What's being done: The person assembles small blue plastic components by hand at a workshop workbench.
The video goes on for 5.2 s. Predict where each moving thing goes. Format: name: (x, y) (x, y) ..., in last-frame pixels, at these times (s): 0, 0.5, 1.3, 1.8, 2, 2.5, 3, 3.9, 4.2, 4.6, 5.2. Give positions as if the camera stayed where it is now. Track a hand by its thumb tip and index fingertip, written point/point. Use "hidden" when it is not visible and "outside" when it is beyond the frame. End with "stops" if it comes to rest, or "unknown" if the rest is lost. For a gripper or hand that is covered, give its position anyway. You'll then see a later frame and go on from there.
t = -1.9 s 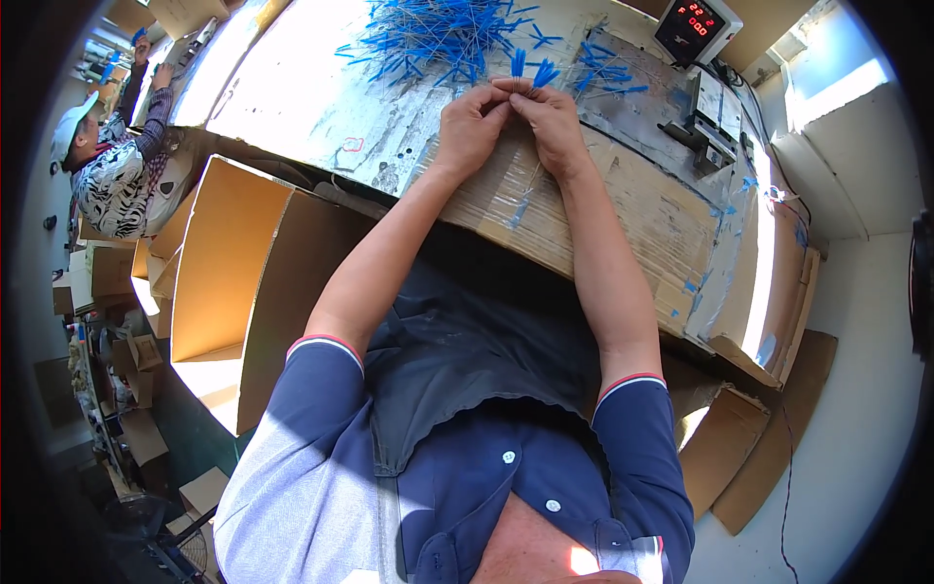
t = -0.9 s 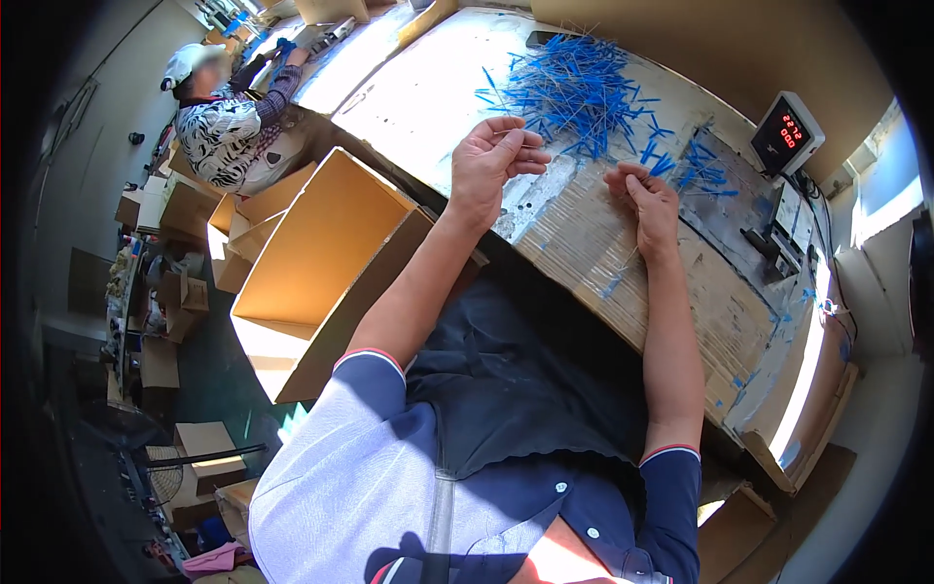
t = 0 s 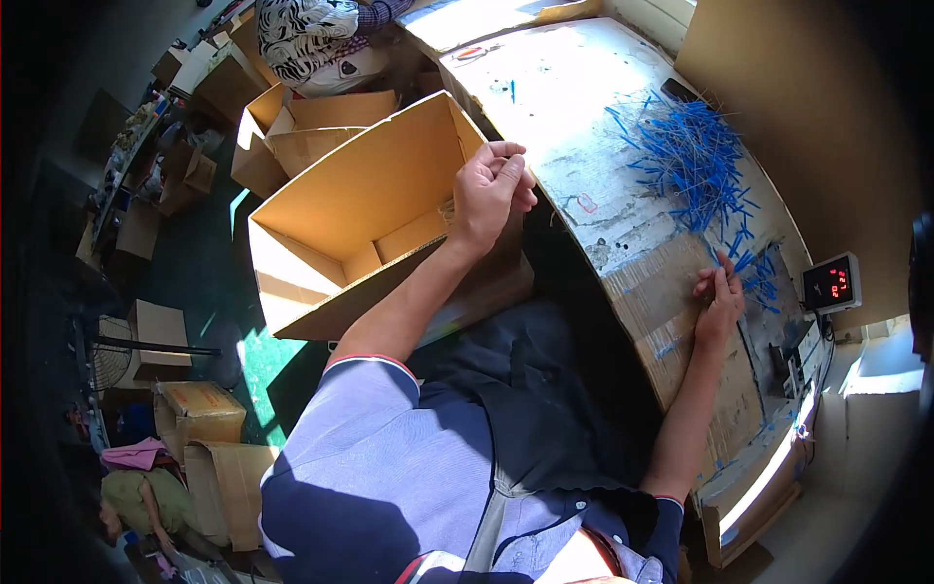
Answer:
bundle of blue-tipped pins: (737, 267) (731, 273) (730, 273) (718, 263) (718, 261) (746, 279) (733, 262) (715, 249) (728, 255) stops
single blue-tipped pin: (514, 107) (391, 43) hidden hidden hidden hidden hidden hidden hidden hidden hidden
left hand: (519, 156)/(522, 154) (381, 71)/(383, 71) (387, 77)/(384, 76) (368, 66)/(368, 67) (389, 76)/(389, 77) (557, 118)/(557, 110) (634, 169)/(622, 163) (693, 258)/(688, 261) (662, 167)/(655, 168) (652, 144)/(649, 148) (654, 134)/(650, 138)
right hand: (723, 268)/(718, 253) (724, 288)/(718, 278) (722, 285)/(714, 281) (710, 269)/(702, 266) (710, 269)/(701, 265) (731, 274)/(727, 266) (719, 266)/(716, 256) (704, 252)/(696, 245) (718, 256)/(708, 249) stops

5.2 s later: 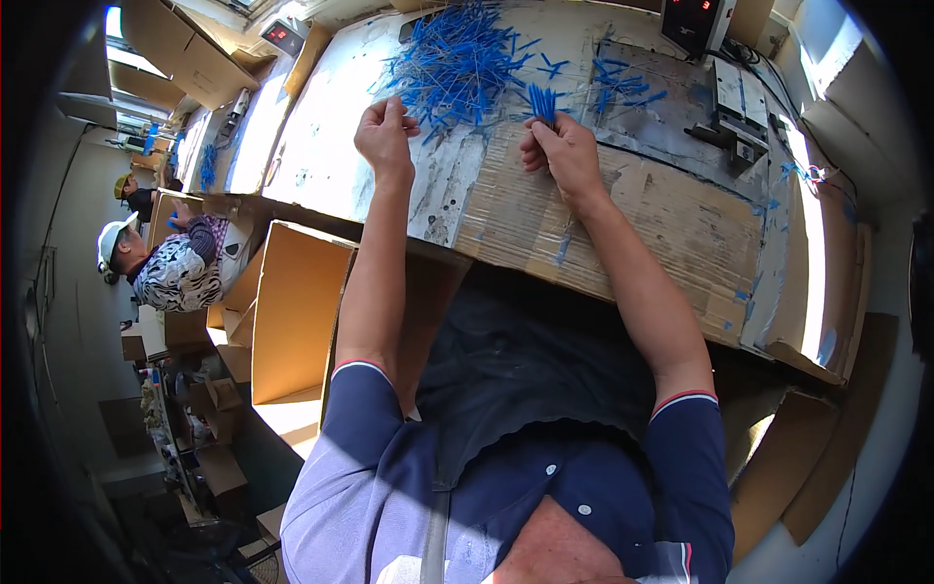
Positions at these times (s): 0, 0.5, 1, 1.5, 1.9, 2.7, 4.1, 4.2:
left hand: (396, 97)/(400, 101) (354, 121)/(359, 121) (441, 114)/(436, 102) (466, 138)/(480, 103) (459, 135)/(484, 113) (437, 87)/(431, 79) (504, 108)/(511, 101) (506, 111)/(515, 105)

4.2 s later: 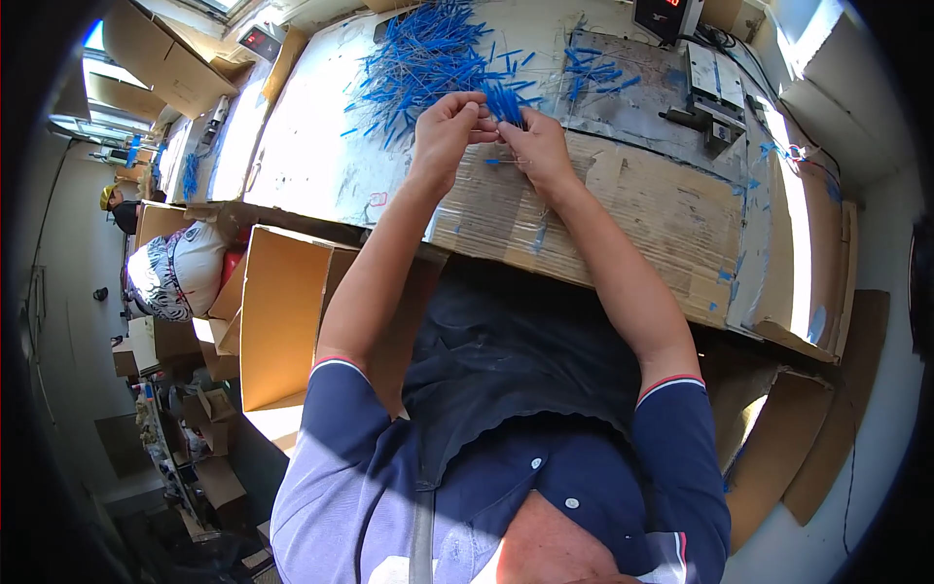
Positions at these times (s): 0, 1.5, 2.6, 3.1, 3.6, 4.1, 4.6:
bundle of blue-tipped pins: (505, 108) (487, 127) (508, 109) (522, 99) (510, 109) (505, 111) (512, 102)
left hand: (477, 104)/(485, 99) (471, 163)/(468, 157) (411, 105)/(419, 94) (401, 88)/(397, 78) (477, 118)/(470, 110) (490, 120)/(487, 118) (390, 192)/(384, 180)
right hand: (501, 124)/(501, 128) (486, 139)/(483, 139) (503, 125)/(494, 128) (514, 111)/(506, 114) (513, 118)/(511, 102) (497, 126)/(490, 118) (507, 120)/(501, 122)

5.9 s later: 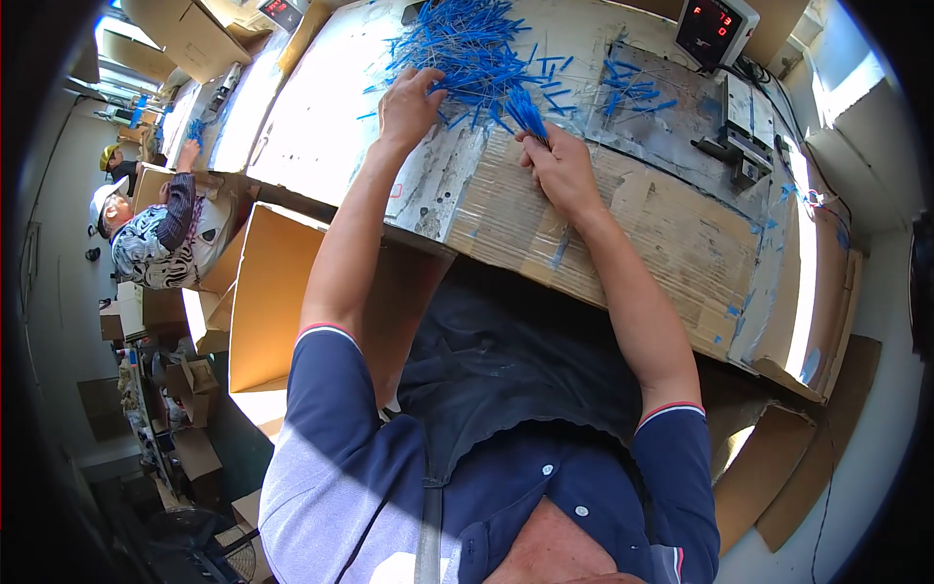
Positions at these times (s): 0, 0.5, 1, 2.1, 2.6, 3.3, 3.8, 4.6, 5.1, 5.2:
bundle of blue-tipped pins: (528, 117) (549, 107) (546, 110) (539, 116) (540, 110) (553, 106) (569, 109) (568, 114) (552, 122) (530, 121)
small bunch of blue-tipped pins: hidden hidden hidden hidden hidden (504, 123) (522, 133) (522, 127) (508, 114) hidden
left hand: (441, 91)/(440, 75) (410, 83)/(407, 68) (520, 98)/(519, 70) (448, 94)/(447, 75) (425, 90)/(429, 76) (514, 128)/(519, 122) (534, 148)/(536, 149) (527, 140)/(531, 134) (520, 127)/(524, 118) (518, 129)/(522, 125)
right hand: (525, 136)/(517, 137) (541, 126)/(531, 128) (536, 121)/(524, 114) (527, 131)/(523, 133) (529, 129)/(526, 134) (526, 126)/(526, 119) (537, 119)/(540, 115) (548, 115)/(548, 113) (533, 126)/(528, 122) (522, 135)/(517, 133)

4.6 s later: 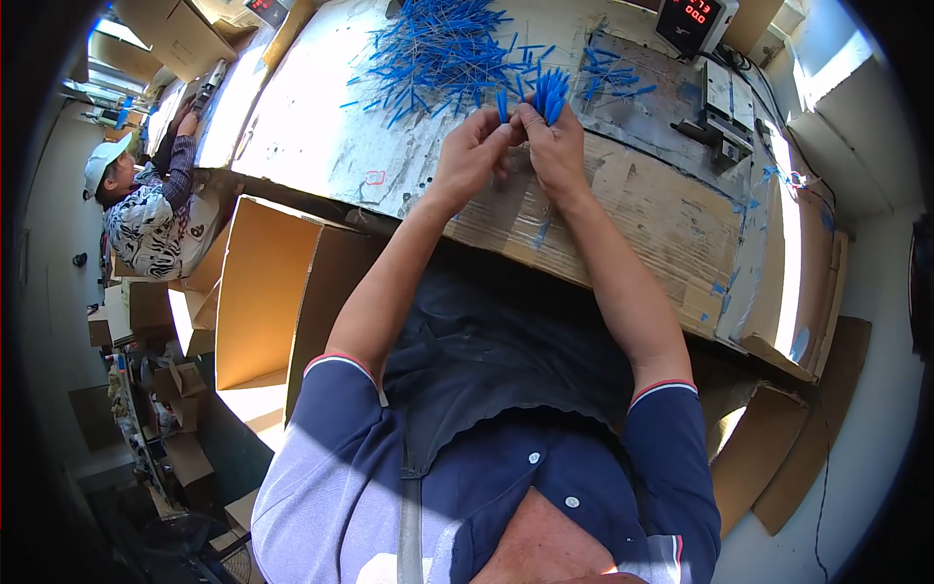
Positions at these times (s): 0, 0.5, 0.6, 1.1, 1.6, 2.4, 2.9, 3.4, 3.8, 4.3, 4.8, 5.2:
bundle of blue-tipped pins: (549, 99) (533, 106) (511, 106) (511, 112) (550, 95) (560, 98) (571, 95) (563, 95) (553, 97) (552, 97) (541, 98) (541, 98)
small bunch of blue-tipped pins: (504, 112) (490, 99) hidden hidden hidden hidden hidden hidden hidden hidden hidden hidden
left hand: (508, 124)/(513, 119) (502, 111)/(505, 104) (500, 114)/(503, 110) (501, 94)/(487, 65) (449, 74)/(446, 55) (438, 90)/(438, 88) (456, 93)/(456, 85) (468, 83)/(465, 77) (522, 118)/(521, 104) (445, 111)/(437, 86) (436, 104)/(436, 90) (406, 77)/(411, 68)
right hand: (529, 100)/(529, 99) (514, 111)/(509, 107) (504, 120)/(498, 118) (496, 137)/(491, 132) (520, 110)/(515, 109) (531, 100)/(521, 101) (546, 98)/(535, 99) (538, 100)/(527, 105) (530, 102)/(521, 103) (533, 102)/(523, 108) (523, 107)/(515, 113) (522, 106)/(514, 112)

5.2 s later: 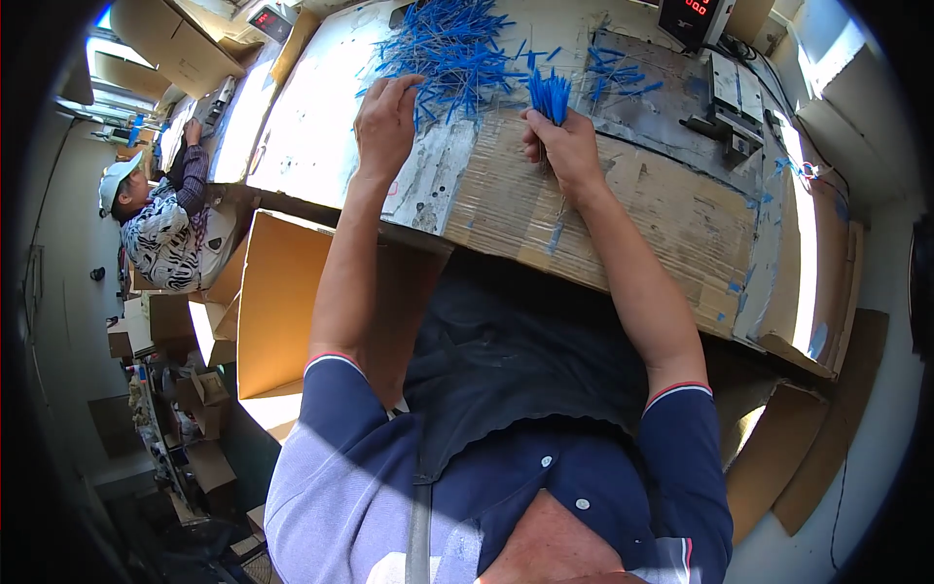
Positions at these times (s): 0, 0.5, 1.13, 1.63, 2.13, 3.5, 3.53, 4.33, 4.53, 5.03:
bundle of blue-tipped pins: (549, 101) (551, 102) (511, 102) (523, 111) (499, 133) (555, 106) (553, 105) (540, 99) (558, 92) (548, 94)
left hand: (413, 87)/(417, 78) (418, 138)/(422, 140) (460, 146)/(456, 145) (426, 166)/(425, 159) (465, 151)/(480, 139) (495, 128)/(498, 139) (504, 133)/(508, 145) (465, 82)/(469, 71) (469, 73)/(467, 64) (454, 89)/(447, 75)
right hand: (531, 111)/(523, 117) (531, 111)/(526, 118) (498, 118)/(490, 119) (515, 118)/(509, 117) (489, 160)/(487, 166) (530, 112)/(525, 113) (531, 112)/(525, 113) (522, 115)/(518, 114) (536, 104)/(528, 99) (532, 109)/(524, 110)

